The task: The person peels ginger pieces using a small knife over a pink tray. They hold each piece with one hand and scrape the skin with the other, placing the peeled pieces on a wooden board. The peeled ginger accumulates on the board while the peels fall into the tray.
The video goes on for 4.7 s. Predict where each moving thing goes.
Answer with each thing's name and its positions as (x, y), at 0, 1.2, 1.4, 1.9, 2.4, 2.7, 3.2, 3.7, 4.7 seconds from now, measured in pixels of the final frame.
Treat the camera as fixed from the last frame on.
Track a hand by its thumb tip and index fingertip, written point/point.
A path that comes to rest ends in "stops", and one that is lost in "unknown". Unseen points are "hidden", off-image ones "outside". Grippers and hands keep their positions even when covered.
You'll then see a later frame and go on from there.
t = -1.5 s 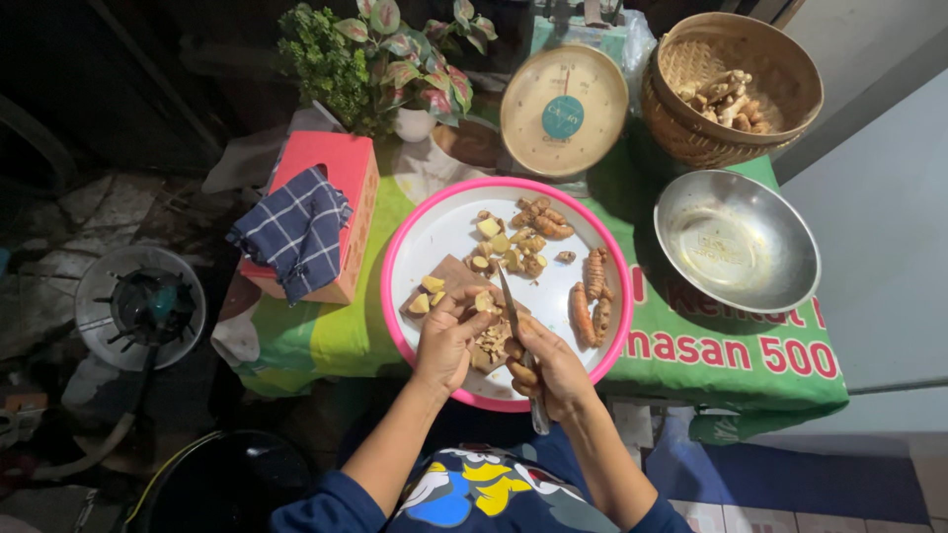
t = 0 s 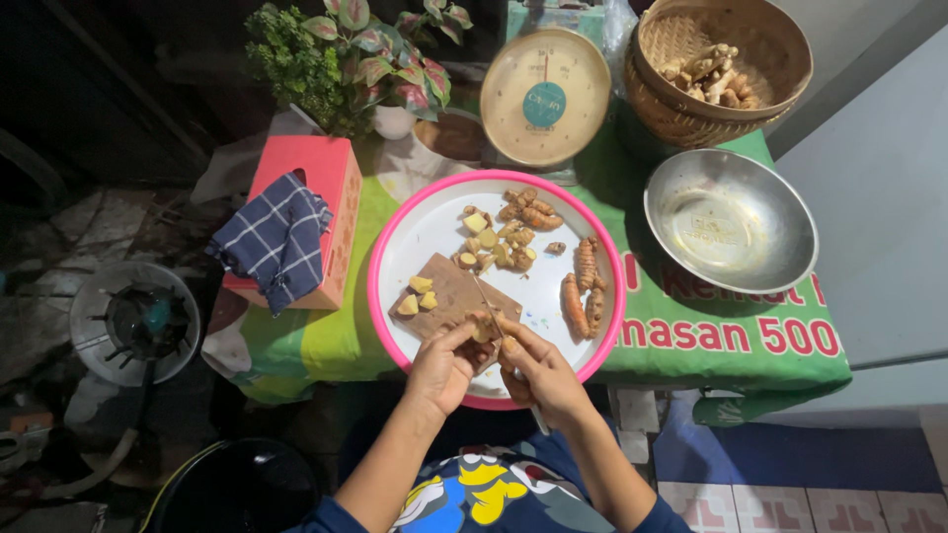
small knife: (504, 343) (495, 346) (496, 346) (495, 344) (529, 343) (518, 352) (487, 349) (488, 348) (495, 345)
left hand: (467, 322)/(477, 317) (466, 331)/(466, 308) (471, 331)/(471, 308) (477, 335)/(473, 315) (472, 333)/(475, 310) (467, 328)/(467, 305) (464, 337)/(464, 307) (474, 335)/(472, 315) (484, 339)/(483, 319)
right hand: (505, 342)/(490, 318) (490, 359)/(488, 318) (490, 360)/(486, 320) (494, 344)/(489, 334) (536, 327)/(519, 329) (519, 338)/(506, 331) (485, 361)/(484, 320) (487, 358)/(483, 327) (491, 352)/(488, 323)

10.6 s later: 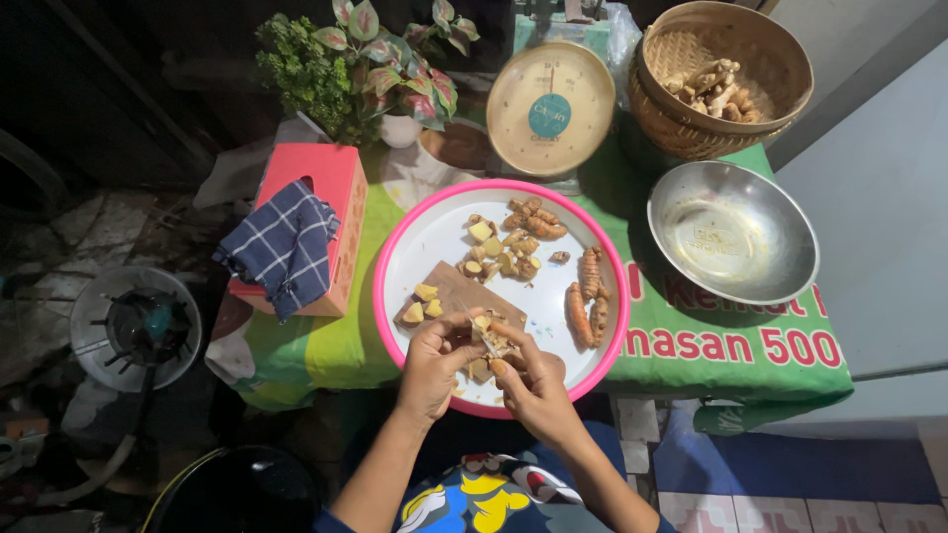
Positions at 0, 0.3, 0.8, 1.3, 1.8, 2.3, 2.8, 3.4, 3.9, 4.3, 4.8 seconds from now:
small knife: (492, 349) (491, 343) (500, 346) (507, 345) (511, 348) (509, 348) (508, 348) (518, 346) (509, 364) (510, 352) (509, 352)
right hand: (496, 367)/(493, 329) (494, 357)/(490, 329) (504, 349)/(498, 318) (509, 352)/(506, 331) (516, 343)/(498, 324) (516, 344)/(498, 327) (512, 347)/(496, 330) (525, 339)/(513, 347) (501, 361)/(497, 328) (512, 348)/(496, 329) (512, 348)/(498, 326)

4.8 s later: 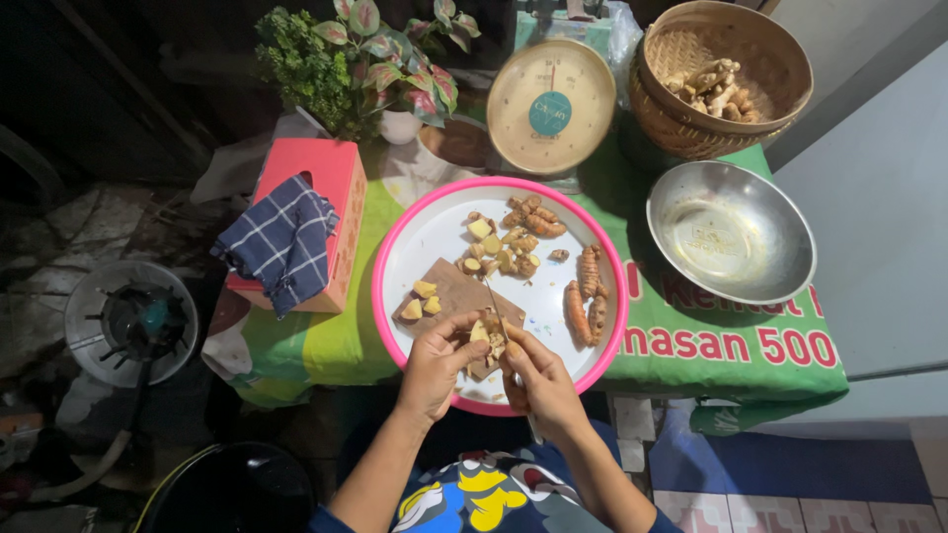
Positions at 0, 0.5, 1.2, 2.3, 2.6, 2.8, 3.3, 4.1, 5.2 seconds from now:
small knife: (508, 351) (512, 350) (515, 353) (487, 352) (490, 354) (490, 351) (486, 348) (502, 355) (494, 357)
left hand: (484, 346)/(483, 317) (473, 332)/(483, 314) (458, 323)/(476, 319) (470, 335)/(477, 321) (474, 339)/(479, 317) (473, 336)/(481, 323) (471, 335)/(477, 320) (470, 331)/(473, 310) (472, 340)/(486, 315)
right hand: (511, 347)/(497, 325) (515, 345)/(501, 325) (518, 339)/(501, 347) (484, 367)/(487, 326) (491, 369)/(490, 330) (483, 361)/(488, 320) (485, 365)/(492, 329) (506, 354)/(490, 328) (490, 363)/(498, 328)

